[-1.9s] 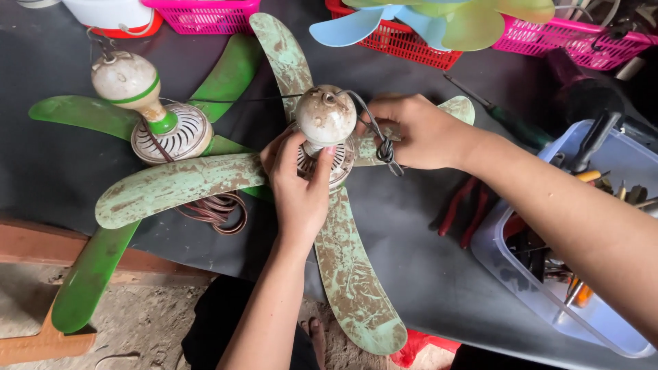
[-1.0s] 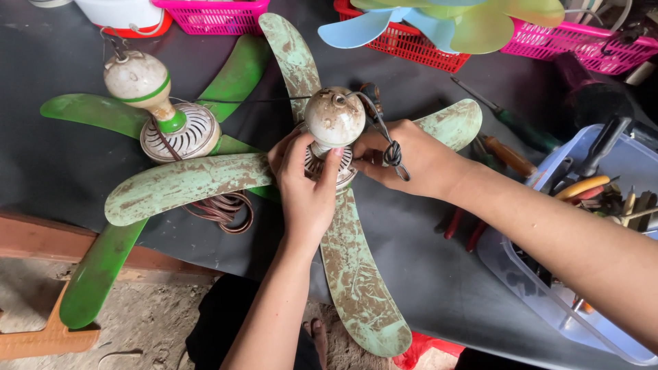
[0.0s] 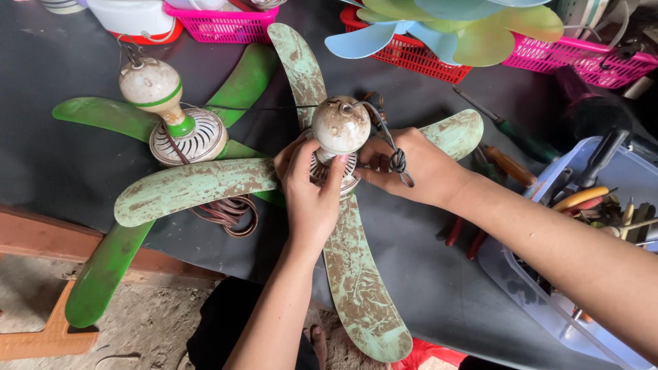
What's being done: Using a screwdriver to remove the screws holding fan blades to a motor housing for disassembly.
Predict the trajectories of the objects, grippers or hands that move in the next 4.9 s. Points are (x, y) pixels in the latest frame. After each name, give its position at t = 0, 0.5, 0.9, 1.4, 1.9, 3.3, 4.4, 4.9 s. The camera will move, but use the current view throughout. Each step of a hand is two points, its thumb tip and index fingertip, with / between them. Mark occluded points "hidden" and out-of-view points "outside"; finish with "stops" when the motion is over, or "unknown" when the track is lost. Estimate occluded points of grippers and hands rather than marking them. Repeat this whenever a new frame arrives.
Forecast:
right hand: (361, 172)/(361, 164) (364, 175)/(358, 167) (361, 173)/(362, 161) (361, 175)/(359, 166) (361, 174)/(357, 167) (365, 174)/(363, 167) (411, 184)/(409, 177) (408, 146)/(407, 144)

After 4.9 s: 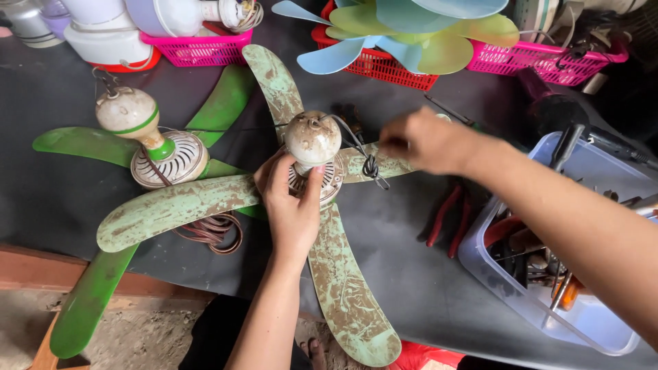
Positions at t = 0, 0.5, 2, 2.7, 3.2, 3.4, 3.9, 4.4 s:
worn mint-green ceiling fan: (313, 173) (312, 172) (337, 193) (412, 182) (395, 210) (375, 197) (334, 173) (351, 158)
left hand: (320, 167)/(304, 157) (319, 168)/(302, 155) (339, 187)/(329, 165) (327, 265)/(348, 271) (379, 238)/(383, 209) (357, 229)/(370, 205) (339, 218)/(344, 186) (320, 227)/(290, 179)
right hand: (382, 152)/(382, 151) (398, 117)/(391, 110) (448, 209)/(436, 190) (426, 238)/(442, 171) (410, 269)/(411, 182) (422, 246)/(443, 153) (407, 233)/(395, 219) (450, 191)/(431, 197)

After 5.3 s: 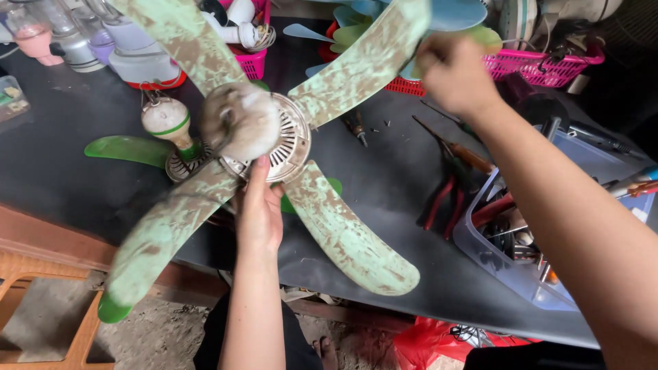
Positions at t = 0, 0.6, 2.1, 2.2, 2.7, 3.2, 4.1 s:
worn mint-green ceiling fan: (265, 137) (282, 139) (319, 157) (319, 157) (321, 156) (317, 158) (313, 159)
stubby black and orange screwdriver: (356, 125) hidden (380, 159) (379, 160) (370, 166) (348, 163) (348, 159)
left hand: (263, 159)/(260, 144) (283, 159)/(267, 144) (334, 169)/(322, 153) (335, 170)/(314, 145) (335, 166)/(319, 147) (330, 159)/(315, 146) (327, 160)/(307, 148)
right hand: (426, 58)/(419, 67) (355, 122)/(370, 116) (383, 165)/(387, 152) (380, 167)/(386, 153) (369, 182)/(368, 159) (338, 166)/(366, 165) (345, 166)/(371, 161)

